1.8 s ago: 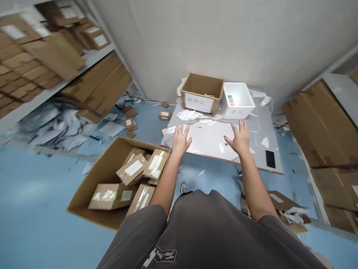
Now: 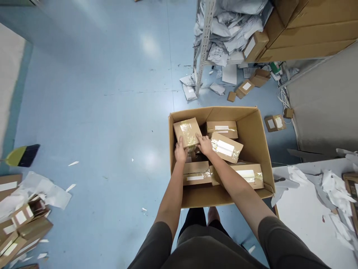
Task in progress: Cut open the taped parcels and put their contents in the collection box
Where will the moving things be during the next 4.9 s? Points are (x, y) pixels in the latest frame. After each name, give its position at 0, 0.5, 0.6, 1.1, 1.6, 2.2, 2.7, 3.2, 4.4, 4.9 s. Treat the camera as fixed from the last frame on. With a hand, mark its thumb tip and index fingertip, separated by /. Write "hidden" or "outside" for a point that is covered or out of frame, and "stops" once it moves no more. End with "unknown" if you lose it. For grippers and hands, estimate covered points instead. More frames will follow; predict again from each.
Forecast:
small taped cardboard parcel: (187, 133) (206, 129) (234, 131) outside outside outside outside (357, 246) outside outside
left hand: (186, 148)/(180, 137) (197, 154)/(194, 135) (215, 161)/(218, 139) outside (344, 255)/outside (335, 242)/(343, 224) outside (320, 241)/(333, 228) outside outside
right hand: (196, 145)/(197, 134) (217, 151)/(221, 135) (239, 159)/(248, 142) outside outside outside outside (324, 256)/(343, 255) outside outside

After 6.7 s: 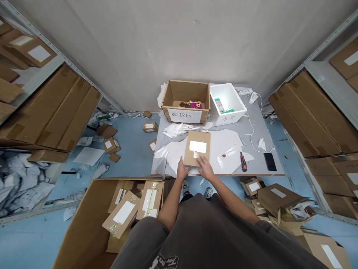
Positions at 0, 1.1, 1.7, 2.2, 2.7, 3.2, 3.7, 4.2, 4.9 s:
small taped cardboard parcel: (197, 149) (193, 147) (190, 146) (193, 148) (191, 147) (190, 148) (188, 148) (188, 147) (190, 149)
red and black utility knife: (243, 162) (243, 162) (243, 162) (243, 162) (243, 162) (243, 162) (243, 162) (245, 158) (232, 149)
right hand: (200, 169)/(196, 158) (196, 168)/(190, 157) (200, 163)/(200, 152) (196, 170)/(193, 158) (199, 165)/(198, 155) (196, 169)/(193, 157) (202, 164)/(200, 153) (243, 163)/(245, 156) (230, 150)/(232, 147)

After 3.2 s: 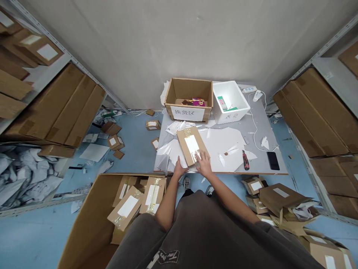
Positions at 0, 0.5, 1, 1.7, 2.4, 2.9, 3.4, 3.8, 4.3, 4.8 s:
red and black utility knife: (246, 160) (246, 160) (249, 156) (235, 147) (184, 136) (186, 143) (203, 166) (209, 165) (216, 159) (220, 158)
left hand: (190, 168)/(180, 156) (193, 165)/(189, 152) (193, 164)/(187, 151) (198, 167)/(191, 154) (185, 148)/(179, 136) (185, 149)/(179, 137) (184, 148)/(178, 136) (190, 162)/(199, 154) (198, 163)/(203, 150) (200, 166)/(202, 151)
right hand: (198, 166)/(195, 154) (204, 162)/(202, 150) (245, 161)/(247, 155) (232, 148)/(234, 145) (187, 138)/(186, 132) (189, 146)/(188, 139) (207, 171)/(203, 162) (212, 170)/(208, 162) (217, 161)/(213, 154) (217, 158)/(213, 153)

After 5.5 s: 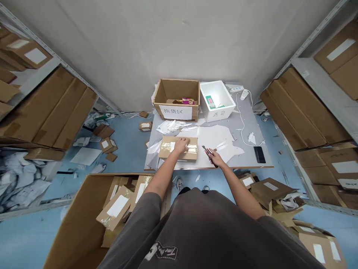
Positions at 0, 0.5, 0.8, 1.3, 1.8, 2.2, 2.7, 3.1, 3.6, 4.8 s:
red and black utility knife: (210, 156) (206, 153) (203, 150) (205, 151) (205, 150) (206, 150) (206, 149) (205, 148) (204, 147) (202, 144)
right hand: (209, 153)/(208, 149) (205, 154)/(203, 151) (203, 152)/(202, 149) (205, 151)/(204, 149) (205, 151)/(203, 149) (204, 151)/(203, 149) (205, 150)/(203, 147) (204, 149)/(202, 147) (203, 148)/(201, 146) (202, 146)/(200, 143)

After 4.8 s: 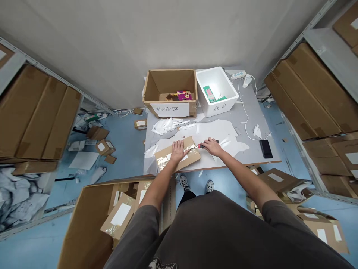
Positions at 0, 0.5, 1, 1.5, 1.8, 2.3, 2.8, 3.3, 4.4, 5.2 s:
red and black utility knife: (204, 145) (204, 145) (206, 148) (197, 150) (188, 136) (203, 157) (202, 146) (203, 151) (207, 157) (207, 163)
left hand: (189, 150)/(183, 141) (189, 150)/(183, 142) (189, 150)/(183, 141) (172, 162)/(165, 153) (176, 172)/(172, 162) (181, 172)/(190, 163) (188, 167)/(189, 152) stops
right hand: (204, 148)/(201, 144) (204, 147)/(201, 144) (206, 150)/(205, 147) (193, 152)/(196, 150) (184, 138)/(187, 136) (198, 159)/(204, 156) (198, 146)/(201, 146) (203, 153)/(201, 153) (202, 157)/(205, 158) (201, 163)/(203, 164)

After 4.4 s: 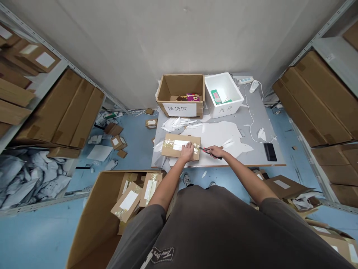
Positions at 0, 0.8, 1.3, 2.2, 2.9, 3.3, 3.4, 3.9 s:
red and black utility knife: (209, 152) (209, 158) (210, 158) (207, 150) (210, 146) (202, 156) (202, 152) (199, 136)
left hand: (193, 160)/(193, 146) (192, 161)/(194, 146) (189, 149)/(193, 140) (192, 149)/(193, 142) (193, 149)/(193, 143) (175, 147)/(172, 139) (171, 147)/(168, 140) (191, 159)/(179, 148)
right hand: (205, 151)/(207, 153) (203, 157)/(205, 158) (208, 153)/(208, 155) (206, 151)/(205, 149) (211, 149)/(210, 146) (195, 157)/(201, 158) (194, 153)/(201, 153) (194, 138)/(199, 138)

